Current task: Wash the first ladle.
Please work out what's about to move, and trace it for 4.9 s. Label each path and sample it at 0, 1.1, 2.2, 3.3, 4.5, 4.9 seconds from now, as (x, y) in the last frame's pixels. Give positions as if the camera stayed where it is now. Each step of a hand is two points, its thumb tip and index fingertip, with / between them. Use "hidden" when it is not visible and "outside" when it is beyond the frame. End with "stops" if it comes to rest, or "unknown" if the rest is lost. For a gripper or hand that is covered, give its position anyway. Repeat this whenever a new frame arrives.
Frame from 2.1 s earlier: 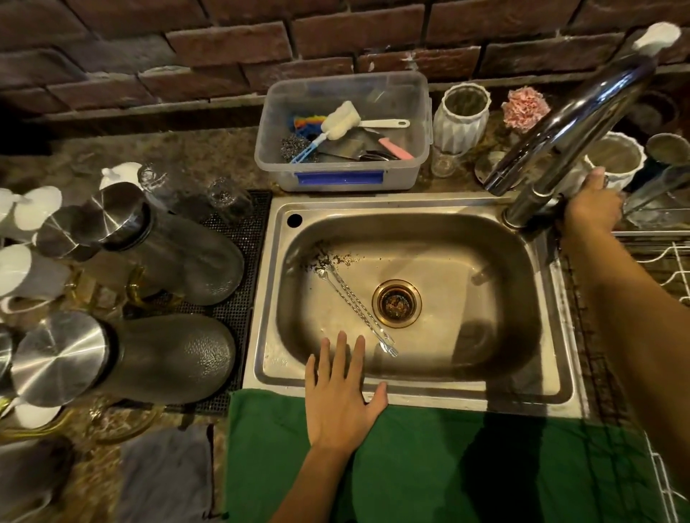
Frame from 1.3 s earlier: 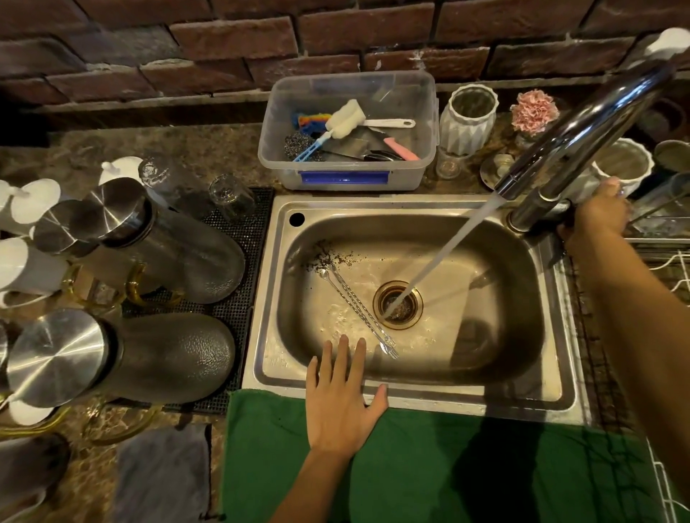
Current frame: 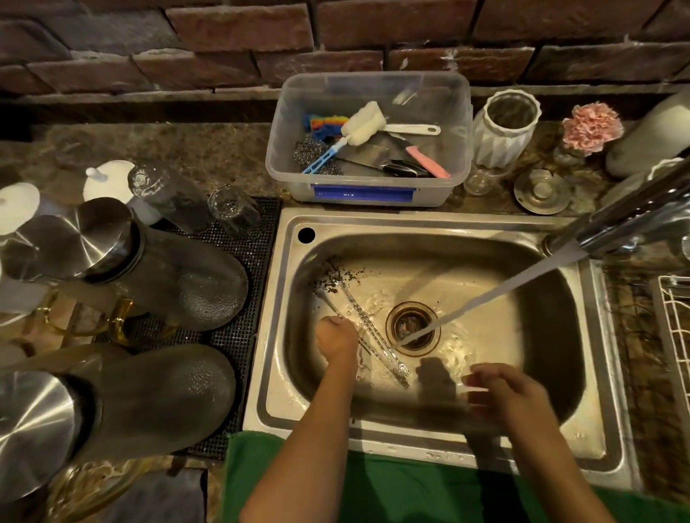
twisted metal bar spoon: (357, 335) (524, 380) (533, 376) (540, 366) (517, 322) (483, 314)
left hand: (339, 323)/(345, 324) (437, 317)/(448, 316) (439, 306)/(447, 310) (467, 314)/(472, 307) (426, 311)/(433, 321) (397, 327)/(404, 331)
right hand: (484, 378)/(466, 377) (537, 385)/(527, 380) (540, 383)/(525, 372) (546, 368)/(529, 361) (553, 311)/(534, 311) (460, 318)/(460, 319)

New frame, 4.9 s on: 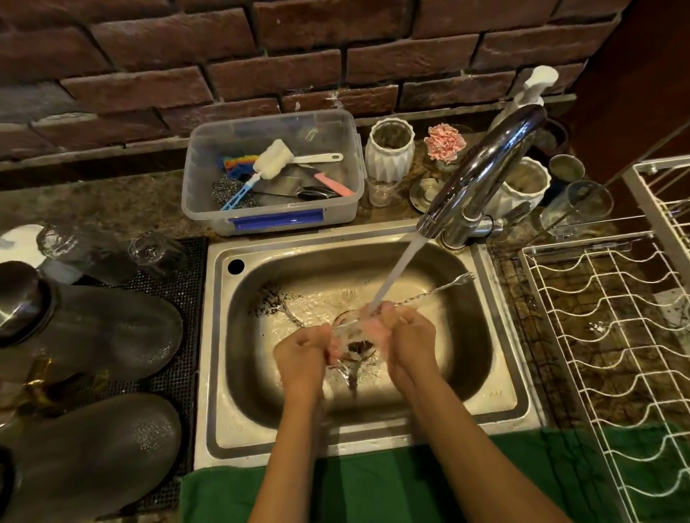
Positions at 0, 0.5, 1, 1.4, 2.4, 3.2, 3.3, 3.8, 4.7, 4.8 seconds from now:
twisted metal bar spoon: (394, 305) (350, 323) (330, 334) (335, 333) (325, 337) (396, 306) (395, 306) (423, 309) (326, 325) (319, 329)
left hand: (328, 333)/(333, 335) (288, 344)/(294, 343) (267, 368)/(272, 366) (265, 366)/(273, 363) (256, 365)/(264, 369) (335, 324)/(339, 329) (326, 322)/(331, 323) (343, 305)/(367, 306) (257, 348)/(263, 337) (252, 355)/(258, 343)
right hand: (378, 313)/(376, 314) (362, 321)/(361, 314) (341, 326)/(333, 326) (350, 322)/(344, 324) (402, 291)/(393, 302) (385, 306)/(384, 309) (399, 300)/(398, 304) (422, 308)/(415, 301) (390, 292)/(382, 299) (391, 290)/(374, 294)

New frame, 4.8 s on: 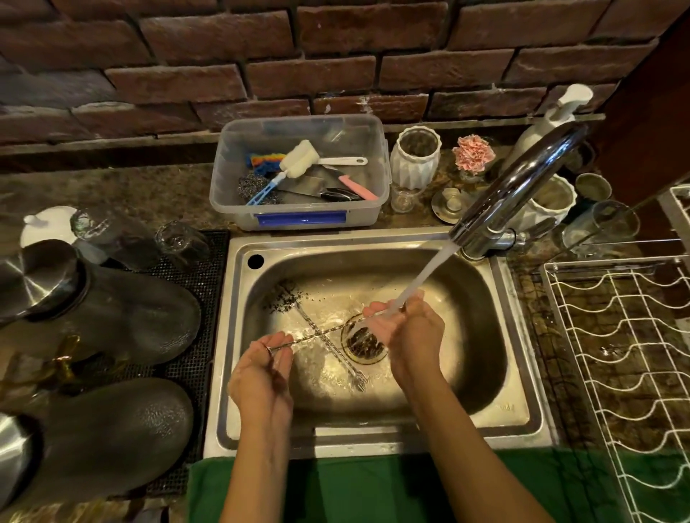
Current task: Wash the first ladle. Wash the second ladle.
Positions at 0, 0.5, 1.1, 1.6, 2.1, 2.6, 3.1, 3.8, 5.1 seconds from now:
twisted metal bar spoon: (336, 329) (328, 338) (351, 333) (395, 323) (381, 314) (404, 321) (398, 316) (432, 337) (432, 337)
twisted metal bar spoon: (326, 340) (326, 340) (326, 340) (326, 340) (326, 340) (326, 340) (321, 323) (378, 357) (483, 352)
left hand: (268, 350)/(275, 338) (261, 355)/(268, 343) (344, 324)/(352, 324) (378, 316)/(385, 320) (381, 327)/(387, 335) (313, 340)/(318, 337) (317, 333)/(315, 332) (353, 343)/(357, 348) (380, 313)/(385, 312)
right hand: (411, 295)/(393, 298) (396, 307)/(388, 306) (399, 317)/(387, 319) (420, 343)/(420, 360) (382, 351)/(380, 360) (408, 353)/(402, 353) (406, 340)/(400, 346) (398, 359)/(385, 355) (474, 359)/(466, 353)

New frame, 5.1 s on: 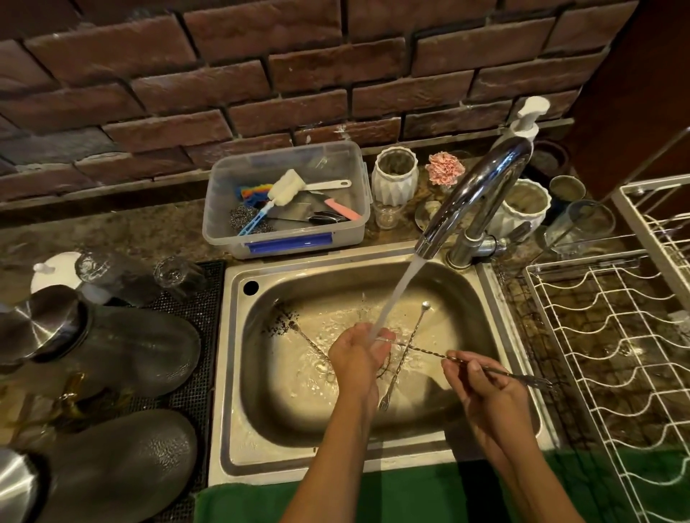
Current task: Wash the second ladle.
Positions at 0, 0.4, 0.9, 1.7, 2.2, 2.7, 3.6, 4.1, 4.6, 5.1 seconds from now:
twisted metal bar spoon: (453, 358) (455, 356) (456, 356) (456, 351) (462, 340) (388, 324) (326, 350) (293, 375) (294, 373) (285, 369)
left hand: (370, 328)/(375, 326) (368, 323)/(381, 321) (374, 318)/(384, 313) (374, 323)/(376, 318) (390, 325)/(386, 319) (331, 350)/(329, 341) (275, 375)/(269, 373) (237, 402)/(227, 410) (244, 397)/(236, 404) (232, 383)/(230, 378)
right hand: (464, 366)/(455, 360) (471, 361)/(458, 354) (472, 362)/(458, 353) (472, 356)/(454, 347) (492, 343)/(476, 341) (387, 326)/(378, 326) (356, 339)/(351, 338) (372, 333)/(359, 332) (367, 332)/(364, 330) (368, 340)/(360, 339)

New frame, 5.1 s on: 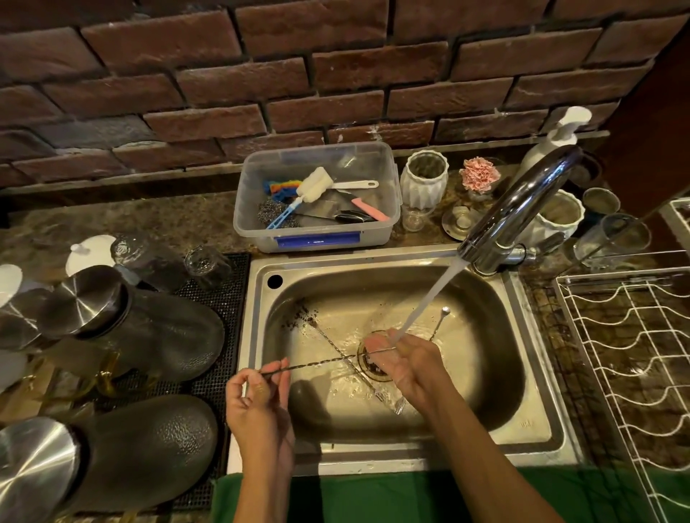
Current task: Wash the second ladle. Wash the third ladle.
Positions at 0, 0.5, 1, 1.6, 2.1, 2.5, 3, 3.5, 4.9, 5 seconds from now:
twisted metal bar spoon: (329, 360) (340, 353) (339, 352) (409, 334) (418, 340) (458, 346) (412, 342) (424, 346) (450, 341) (450, 341)
twisted metal bar spoon: (344, 355) (344, 355) (344, 355) (344, 355) (344, 355) (344, 355) (344, 355) (344, 355) (349, 325) (358, 329)
left hand: (258, 373)/(258, 368) (277, 375)/(264, 359) (358, 351)/(357, 343) (370, 329)/(374, 325) (403, 335)/(407, 330) (411, 335)/(415, 331) (394, 338)/(400, 333) (373, 363)/(380, 361) (336, 348)/(337, 349) (339, 349)/(342, 353)
right hand: (391, 341)/(383, 339) (405, 330)/(391, 329) (392, 337)/(377, 338) (456, 321)/(455, 319) (479, 333)/(466, 328) (531, 344)/(511, 341) (442, 363)/(439, 364) (421, 367)/(418, 371) (350, 390)/(342, 390) (370, 368)/(360, 360)

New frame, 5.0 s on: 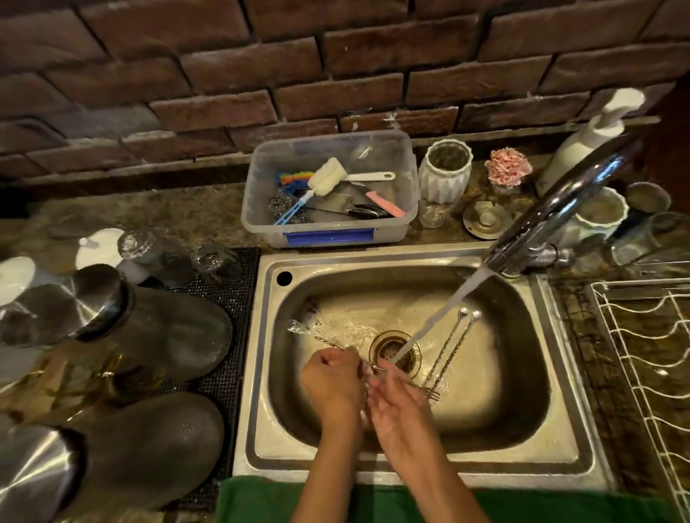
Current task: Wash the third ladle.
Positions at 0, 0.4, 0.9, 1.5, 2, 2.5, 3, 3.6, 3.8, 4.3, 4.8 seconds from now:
twisted metal bar spoon: (363, 361) (435, 385) (522, 395) (517, 400) (534, 398) (528, 379) (470, 357) (424, 356) (396, 364) (384, 368) (350, 379)
left hand: (349, 353)/(351, 358) (343, 339)/(341, 335) (418, 333)/(418, 322) (408, 335)/(411, 328) (401, 330)/(410, 330) (398, 337)/(411, 337) (370, 352)/(368, 349) (362, 365)/(364, 364) (332, 367)/(332, 362) (314, 374)/(314, 370) (283, 390)/(280, 388)
right hand: (381, 376)/(370, 365) (448, 375)/(434, 372) (519, 391)/(508, 388) (511, 388)/(492, 386) (525, 387)/(506, 384) (507, 365)/(498, 362) (421, 341)/(408, 342) (386, 349)/(380, 349) (423, 341)/(422, 343) (429, 339)/(427, 340) (400, 347)/(393, 344)

